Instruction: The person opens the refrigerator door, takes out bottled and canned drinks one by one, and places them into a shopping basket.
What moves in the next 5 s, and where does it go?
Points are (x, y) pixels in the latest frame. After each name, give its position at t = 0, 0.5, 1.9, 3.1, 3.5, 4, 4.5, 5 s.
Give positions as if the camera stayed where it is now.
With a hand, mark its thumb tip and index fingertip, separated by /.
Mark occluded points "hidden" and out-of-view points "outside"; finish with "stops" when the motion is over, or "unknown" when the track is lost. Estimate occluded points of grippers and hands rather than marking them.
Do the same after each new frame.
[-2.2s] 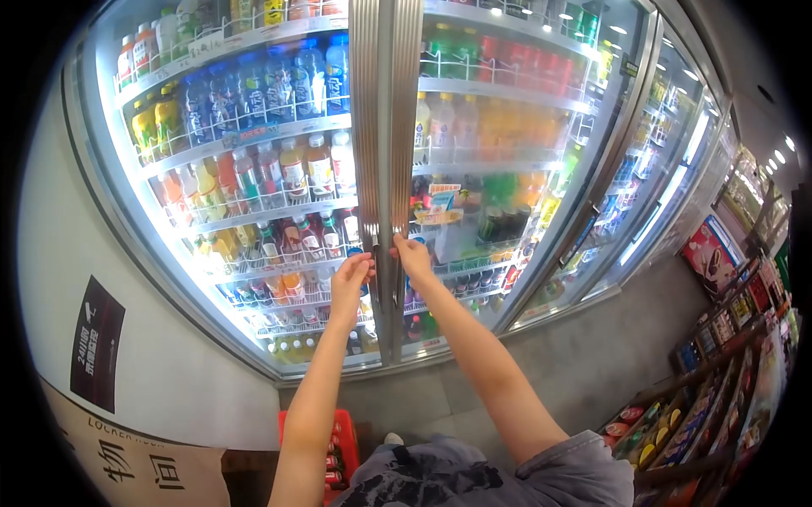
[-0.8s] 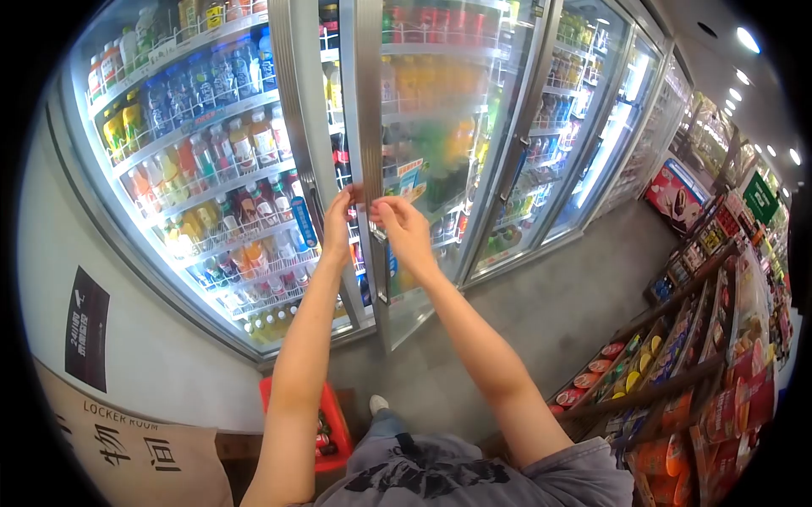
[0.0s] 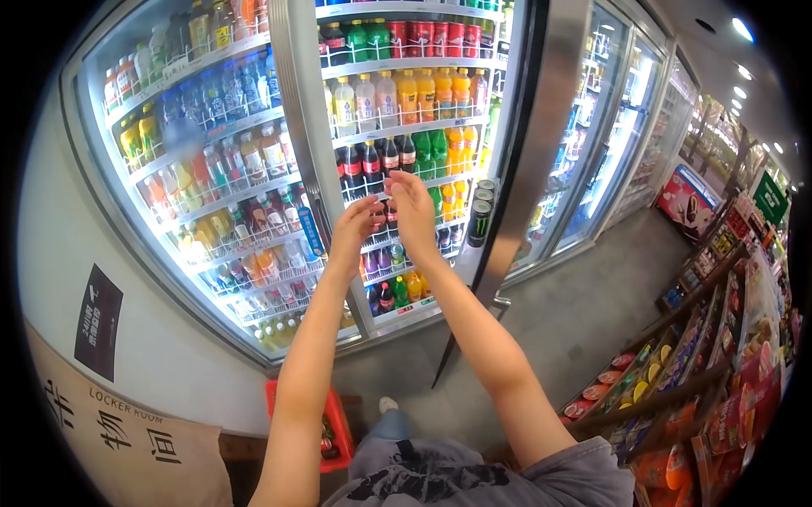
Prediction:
pale drink bottle with yellow cap: (329, 109) (329, 109) (329, 96) (331, 97) (347, 91) (382, 121) (372, 163) (297, 264)
left hand: (369, 212)/(377, 199) (335, 149)/(339, 141) (338, 104)/(325, 98) (338, 111)/(321, 109) (355, 114)/(334, 100) (391, 151)/(382, 140) (385, 196)/(375, 183) (318, 291)/(301, 277)
right hand: (396, 186)/(392, 175) (373, 112)/(368, 109) (350, 97)/(347, 96) (329, 93)/(331, 86) (348, 81)/(353, 74) (387, 100)/(391, 99) (373, 134)/(377, 136) (294, 254)/(291, 235)

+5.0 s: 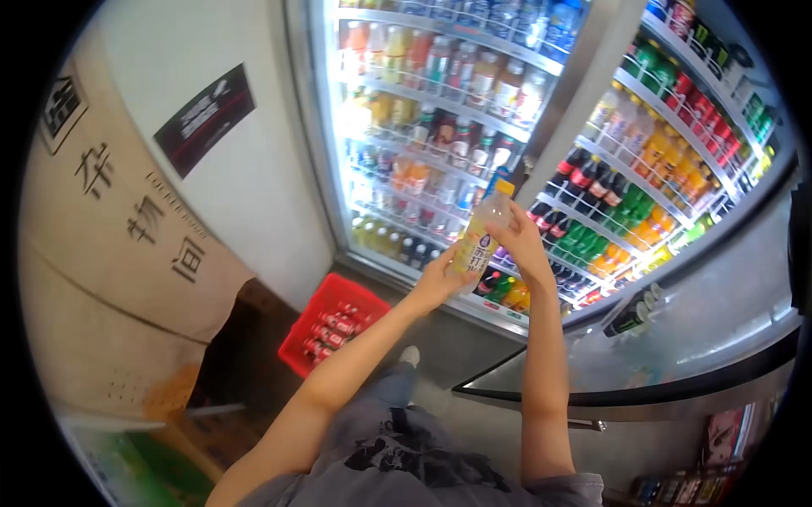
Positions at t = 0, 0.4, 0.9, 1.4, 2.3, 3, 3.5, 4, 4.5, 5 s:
glass refrigerator door: (666, 342) (666, 342) (666, 342) (666, 342) (666, 342) (666, 342) (666, 342) (666, 342) (666, 342) (673, 180)
pale drink bottle with yellow cap: (481, 236) (375, 261) (297, 265) (279, 302) (312, 354) (310, 360) (307, 356) (307, 356) hidden hidden
left hand: (475, 274)/(465, 241) (381, 296)/(370, 268) (310, 287)/(298, 269) (295, 310)/(283, 307) (324, 356)/(320, 357) (328, 363)/(321, 369) (304, 338)/(300, 334) (310, 254)/(311, 249) (478, 213)/(480, 207) (539, 163)/(540, 157)
right hand: (488, 226)/(494, 200) (376, 256)/(382, 232) (292, 259)/(291, 238) (273, 296)/(269, 288) (312, 356)/(313, 348) (314, 360)/(316, 354) (298, 321)/(300, 320) (333, 248)/(330, 244) (529, 208)/(524, 202) (553, 174)/(550, 174)

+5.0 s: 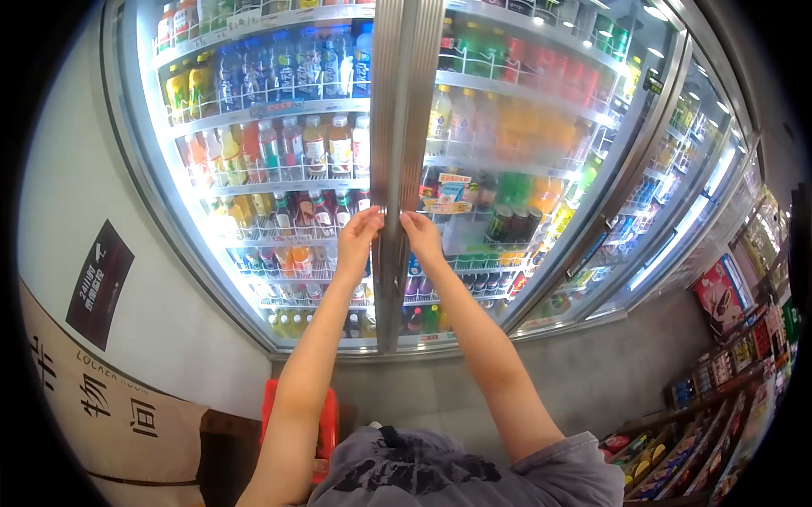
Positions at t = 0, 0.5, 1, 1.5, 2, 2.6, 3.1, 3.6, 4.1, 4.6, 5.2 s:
glass refrigerator door: (507, 177) (521, 186) (521, 181) (517, 219) (529, 258) (673, 270) stops
pale drink bottle with yellow cap: (439, 120) (439, 120) (439, 120) (439, 120) (439, 120) (439, 120) (439, 120) (440, 107) (437, 110) (447, 112) (468, 127)
left hand: (376, 219)/(378, 210) (360, 226)/(365, 219) (367, 239)/(373, 233) (414, 240)/(426, 242) (478, 327)/(490, 324) (464, 210)/(472, 206) (455, 136)/(450, 125) (439, 119)/(425, 109) (448, 124)/(421, 108) (454, 124)/(436, 106) (477, 135)/(461, 115)
right hand: (401, 217)/(402, 215) (405, 220)/(406, 228) (404, 225)/(405, 241) (455, 272)/(457, 273) (456, 295)/(459, 273) (494, 200)/(491, 192) (476, 145)/(474, 142) (461, 118)/(457, 114) (466, 121)/(463, 113) (456, 119)/(460, 108) (481, 129)/(482, 115)

